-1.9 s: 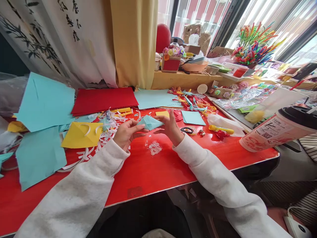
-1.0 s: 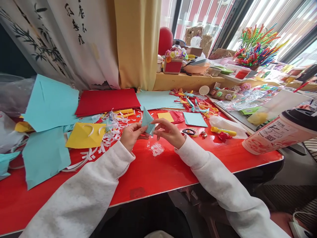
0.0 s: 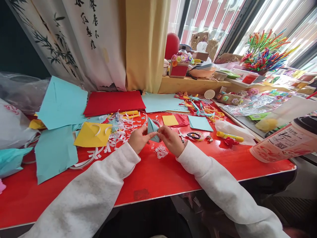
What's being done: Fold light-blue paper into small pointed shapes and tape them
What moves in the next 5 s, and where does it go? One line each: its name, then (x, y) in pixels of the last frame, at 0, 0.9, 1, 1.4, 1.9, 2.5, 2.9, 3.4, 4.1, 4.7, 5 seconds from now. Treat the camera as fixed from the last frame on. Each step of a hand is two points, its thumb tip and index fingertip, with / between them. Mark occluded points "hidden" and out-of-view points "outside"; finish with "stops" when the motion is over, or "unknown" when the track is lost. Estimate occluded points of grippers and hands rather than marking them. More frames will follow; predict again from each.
folded light-blue paper piece: (153, 130) (152, 130) (151, 130) (148, 130) (153, 133) (157, 139) (158, 137) (158, 137) (158, 138) (158, 144) (159, 144)
left hand: (157, 133)/(155, 132) (157, 134)/(155, 133) (157, 134)/(155, 134) (155, 132)/(153, 132) (153, 129)/(151, 128) (155, 137)/(152, 134) (152, 136)/(153, 131) (153, 134)/(153, 131) (154, 134)/(153, 132) (156, 136)/(152, 138) (156, 135)/(153, 135)
right hand: (159, 133)/(159, 133) (157, 133)/(157, 139) (158, 132)/(156, 139) (156, 134)/(156, 141) (157, 135)/(157, 137) (158, 136)/(156, 133) (162, 133)/(158, 129) (163, 134)/(158, 131) (159, 134)/(156, 131) (157, 139)/(154, 141) (157, 140)/(153, 140)

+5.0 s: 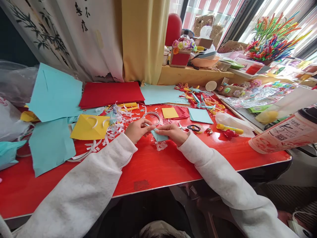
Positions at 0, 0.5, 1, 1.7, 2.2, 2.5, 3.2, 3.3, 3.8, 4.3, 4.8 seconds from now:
folded light-blue paper piece: (158, 136) (158, 133) (157, 133) (159, 137) (156, 136) (155, 134) (153, 132) (153, 132) (155, 125) (160, 122) (157, 125)
left hand: (155, 127)/(152, 127) (151, 120)/(149, 128) (148, 119)/(147, 129) (154, 125)/(150, 131) (151, 122)/(147, 128) (153, 124)/(146, 130) (150, 121)/(145, 128) (149, 121)/(144, 128) (156, 124)/(153, 124) (157, 126)/(157, 120) (157, 127)/(158, 119)

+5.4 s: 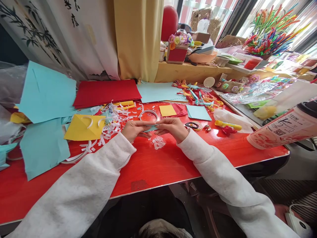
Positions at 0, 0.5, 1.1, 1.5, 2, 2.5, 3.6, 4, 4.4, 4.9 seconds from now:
folded light-blue paper piece: (152, 128) (152, 125) (147, 127) (148, 128) (147, 128) (145, 128) (155, 127) (155, 125) (155, 127) (154, 128)
left hand: (151, 127)/(154, 122) (151, 122)/(152, 118) (151, 124)/(150, 120) (152, 124)/(149, 125) (151, 122)/(149, 124) (149, 123)/(147, 124) (155, 127)/(158, 126) (155, 129)/(158, 125) (156, 131)/(160, 127) (156, 132)/(157, 129)
right hand: (157, 126)/(155, 124) (157, 124)/(152, 119) (153, 128)/(156, 136) (154, 127)/(153, 136) (153, 131)/(151, 136) (152, 130)/(153, 137) (158, 122)/(155, 122) (156, 126)/(152, 126) stops

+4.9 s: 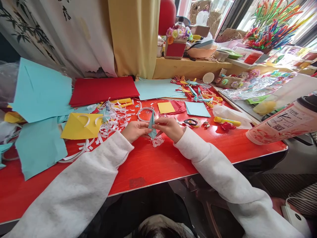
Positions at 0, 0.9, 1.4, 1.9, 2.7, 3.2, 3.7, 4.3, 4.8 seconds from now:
folded light-blue paper piece: (152, 126) (156, 122) (152, 120) (150, 121) (152, 121) (153, 122) (149, 130) (150, 134) (148, 131)
left hand: (154, 130)/(155, 127) (155, 129)/(154, 131) (153, 126)/(151, 129) (153, 128)/(149, 130) (152, 129)/(149, 131) (152, 130)/(152, 129) (149, 126)/(150, 122) (150, 122)/(146, 125) (144, 119)/(142, 123)
right hand: (152, 126)/(150, 126) (155, 118)/(159, 124) (154, 124)/(154, 126) (153, 125)/(152, 127) (152, 124)/(155, 128) (151, 124)/(156, 127) (149, 130)/(151, 133) (146, 136)/(148, 138) (148, 137)/(147, 139)

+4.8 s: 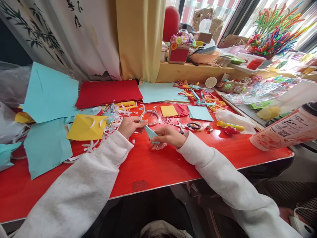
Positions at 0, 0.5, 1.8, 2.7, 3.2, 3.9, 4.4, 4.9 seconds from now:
folded light-blue paper piece: (152, 134) (154, 134) (161, 121) (168, 102) (156, 111) (164, 106) (170, 98) (161, 106)
thin roll of white tape: (150, 118) (150, 118) (149, 118) (144, 105) (142, 112) (149, 119) (154, 128) (143, 126)
left hand: (148, 122)/(146, 125) (150, 125)/(146, 127) (147, 119)/(147, 117) (132, 105)/(136, 106) (134, 109)/(138, 108) (146, 116)/(147, 109) (151, 124)/(148, 124) (145, 116)/(144, 112)
right hand: (151, 139)/(151, 142) (152, 134)/(155, 139) (162, 121)/(161, 125) (154, 109)/(158, 110) (146, 121)/(152, 120) (154, 115)/(163, 117) (168, 103)/(166, 108) (160, 113)/(160, 110)

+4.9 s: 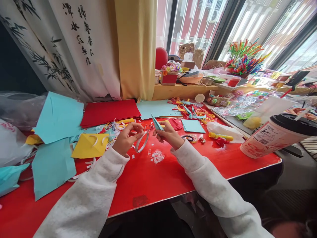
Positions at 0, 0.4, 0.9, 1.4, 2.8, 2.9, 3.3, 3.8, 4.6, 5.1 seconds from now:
folded light-blue paper piece: (157, 124) (154, 128) (155, 135) (155, 142) (152, 130) (152, 130) (151, 131) (150, 130) (147, 132) (146, 132)
thin roll of white tape: (142, 142) (130, 151) (135, 160) (137, 160) (143, 150) (143, 151) (140, 153) (143, 156) (149, 153) (149, 153)
left hand: (144, 133)/(143, 129) (141, 131)/(143, 122) (154, 141)/(155, 143) (152, 138)/(150, 145) (146, 133)/(148, 132) (148, 136)/(148, 133) (145, 133)/(147, 130) (148, 134)/(145, 121) (146, 134)/(147, 130) (146, 134)/(147, 131)
right hand: (156, 130)/(156, 127) (158, 132)/(157, 126) (159, 133)/(156, 130) (153, 138)/(152, 133) (153, 133)/(151, 134) (152, 133)/(151, 134) (153, 134)/(150, 135) (152, 135)/(149, 136) (150, 139)/(147, 136) (151, 140)/(148, 136)

